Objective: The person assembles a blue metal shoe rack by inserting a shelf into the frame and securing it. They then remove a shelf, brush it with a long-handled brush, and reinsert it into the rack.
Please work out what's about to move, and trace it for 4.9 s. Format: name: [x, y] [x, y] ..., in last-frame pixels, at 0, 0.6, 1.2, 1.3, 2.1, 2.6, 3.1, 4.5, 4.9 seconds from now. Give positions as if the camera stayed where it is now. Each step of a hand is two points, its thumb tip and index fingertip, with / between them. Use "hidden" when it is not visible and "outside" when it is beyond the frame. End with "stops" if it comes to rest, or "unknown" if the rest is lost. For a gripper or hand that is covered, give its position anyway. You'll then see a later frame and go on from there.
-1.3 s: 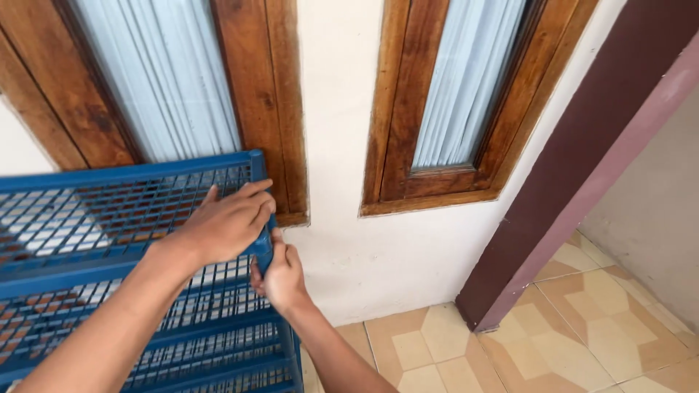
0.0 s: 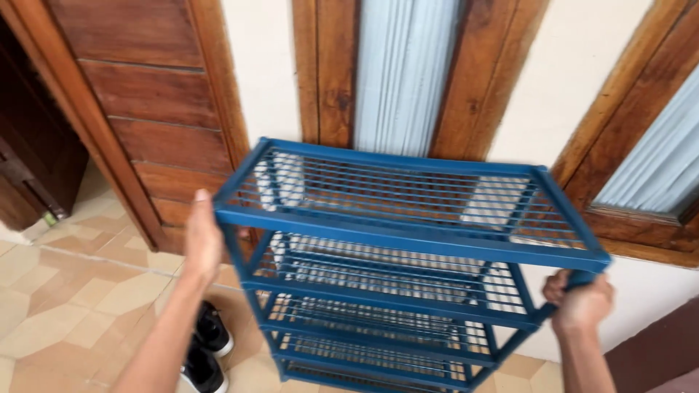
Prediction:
blue mesh shelf panel: [406, 202] [446, 208] [407, 220] [424, 225] [441, 230] [428, 239] [414, 252] [431, 231] [454, 219]
blue shoe rack frame: [388, 317] [396, 322] [348, 318] [346, 321] [380, 335] [364, 336] [309, 327] [356, 343] [333, 328]
left hand: [198, 192]/[236, 206] [269, 212]/[297, 222] [281, 240]/[294, 244] [282, 223]/[299, 229] [318, 209]/[321, 203] [318, 215]/[320, 216] [311, 221]/[314, 222] [317, 219]/[322, 211] [288, 288]/[315, 269]
right hand: [600, 266]/[571, 277] [506, 162]/[493, 135] [278, 164]/[292, 179] [282, 164]/[295, 179] [295, 171]/[305, 182] [290, 175]/[303, 184] [300, 187]/[308, 193] [290, 176]/[308, 196] [294, 165]/[309, 175]

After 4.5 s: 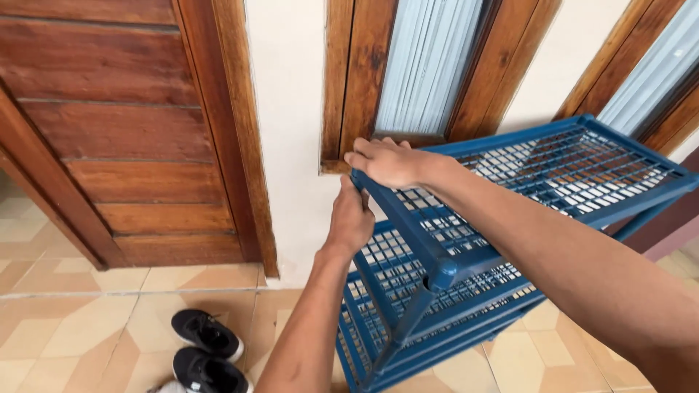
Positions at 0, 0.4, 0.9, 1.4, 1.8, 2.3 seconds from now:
blue mesh shelf panel: [524, 186] [530, 172] [524, 177] [527, 178] [529, 182] [518, 173]
blue shoe rack frame: [442, 306] [475, 296] [483, 305] [482, 303] [483, 307] [481, 297]
left hand: [365, 194]/[362, 185] [421, 269]/[420, 245] [447, 274]/[429, 266] [424, 236]/[424, 253] [418, 248]/[422, 257] [375, 226]/[386, 236]
right hand: [350, 152]/[364, 171] [349, 139]/[352, 149] [342, 145]/[355, 162] [342, 147]/[361, 175] [342, 156]/[350, 168] [344, 141]/[337, 130]

